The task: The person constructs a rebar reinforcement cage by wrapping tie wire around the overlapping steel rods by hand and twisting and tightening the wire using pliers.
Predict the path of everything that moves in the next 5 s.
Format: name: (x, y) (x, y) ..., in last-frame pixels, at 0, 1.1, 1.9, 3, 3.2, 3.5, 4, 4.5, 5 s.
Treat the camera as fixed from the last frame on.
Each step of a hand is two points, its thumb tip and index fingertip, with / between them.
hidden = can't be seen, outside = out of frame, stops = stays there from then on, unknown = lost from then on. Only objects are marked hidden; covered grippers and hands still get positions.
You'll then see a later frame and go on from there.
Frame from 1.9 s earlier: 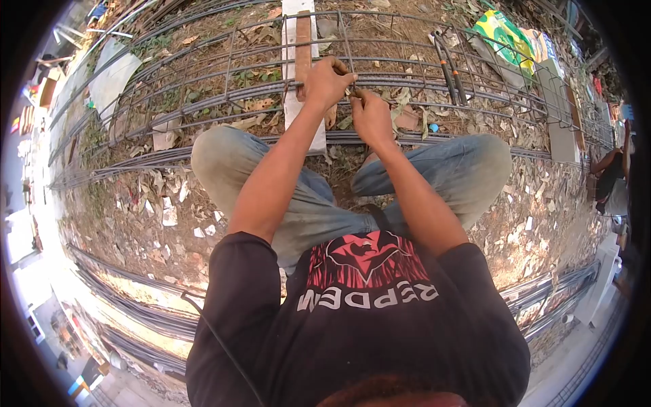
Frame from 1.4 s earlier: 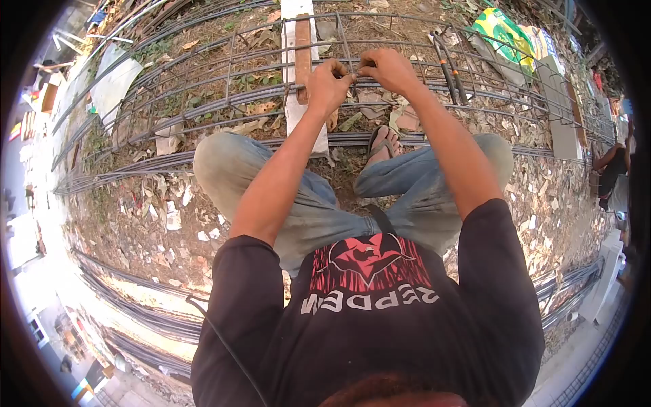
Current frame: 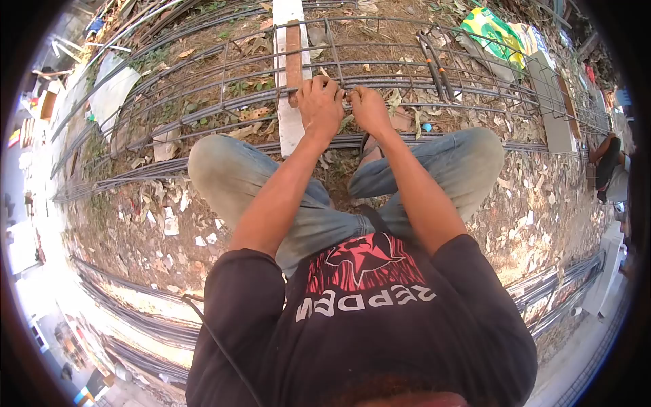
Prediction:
black pliers with orange bands: (434, 65) (434, 65) (434, 65) (416, 90) (371, 140) (350, 129) (345, 121) (344, 120) (353, 127)
left hand: (342, 93)/(337, 88) (341, 77)/(331, 83) (343, 89)/(346, 96) (351, 82)/(335, 88) (344, 77)/(338, 92) (321, 76)/(320, 98) (337, 96)/(331, 110) (336, 95)/(331, 108) (349, 92)/(342, 110)
right hand: (350, 92)/(349, 100) (339, 92)/(338, 101) (351, 60)/(363, 55) (408, 101)/(400, 107) (365, 145)/(360, 146) (350, 131)/(338, 129) (353, 113)/(329, 118) (351, 111)/(328, 115) (352, 123)/(341, 128)

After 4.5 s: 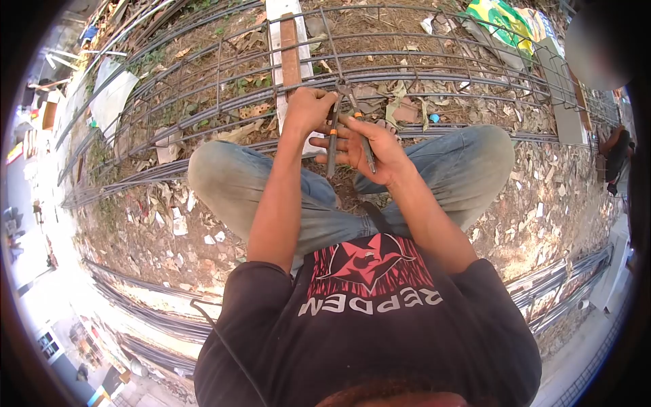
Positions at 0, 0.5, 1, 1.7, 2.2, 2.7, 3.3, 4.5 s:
black pliers with orange bands: (344, 122) (354, 128) (369, 118) (376, 117) (379, 114) (376, 121) (372, 120) (367, 121)
left hand: (335, 93)/(331, 106) (349, 90)/(342, 108) (363, 83)/(369, 103) (366, 79)/(373, 95) (367, 75)/(380, 96) (369, 81)/(374, 99) (369, 81)/(373, 100) (368, 87)/(375, 101)
right hand: (350, 113)/(327, 117) (353, 125)/(341, 129) (362, 142)/(370, 128) (374, 148)/(384, 134) (391, 142)/(399, 124) (383, 152)/(397, 134) (373, 148)/(382, 141) (370, 152)/(380, 142)

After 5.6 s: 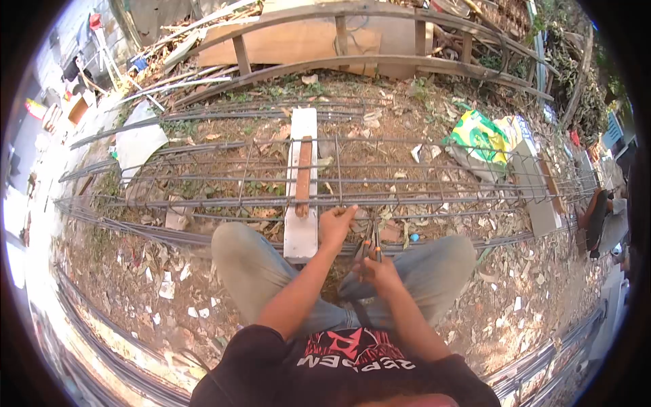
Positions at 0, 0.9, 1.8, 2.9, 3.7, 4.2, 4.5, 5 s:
black pliers with orange bands: (372, 240) (383, 268) (427, 143) (421, 188) (402, 183) (367, 190) (372, 180) (370, 172)
left hand: (353, 210)/(350, 217) (332, 172)/(335, 178) (342, 159)/(335, 159) (333, 380)/(323, 376) outside (290, 395)/(283, 392) (292, 257)/(249, 246) (296, 258)/(251, 256)
right hand: (365, 260)/(364, 250) (383, 268)/(377, 252) (440, 165)/(428, 168) (420, 182)/(409, 180) (399, 186)/(399, 189) (371, 220)/(376, 205) (377, 234)/(379, 233) (378, 182)/(381, 182)

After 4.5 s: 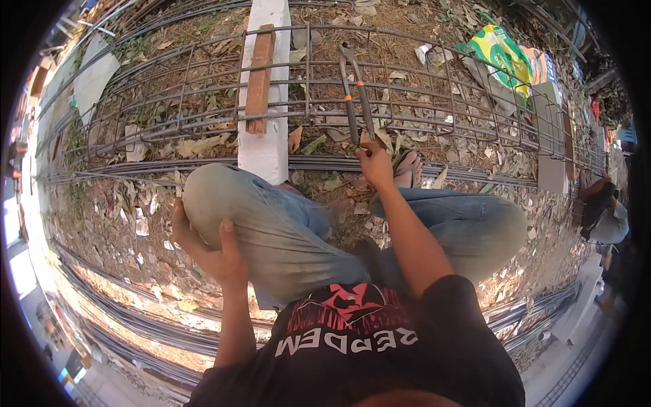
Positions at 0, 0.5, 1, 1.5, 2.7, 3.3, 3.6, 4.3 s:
short length of tie wire: hidden hidden (385, 118) (386, 199) (443, 114) (382, 80) (378, 80) (377, 156)
left hand: (226, 221)/(172, 210) (227, 229)/(177, 224) (237, 207)/(189, 197) (359, 223)/(361, 194) (365, 100)/(356, 82) (354, 99)/(329, 77) (366, 90)/(349, 76) (391, 112)/(374, 105)
right hand: (361, 153)/(364, 150) (368, 82)/(373, 82) (382, 120)/(383, 121) (396, 202)/(394, 198) (444, 116)/(439, 119) (383, 88)/(388, 90) (387, 82)/(392, 86) (385, 165)/(382, 160)

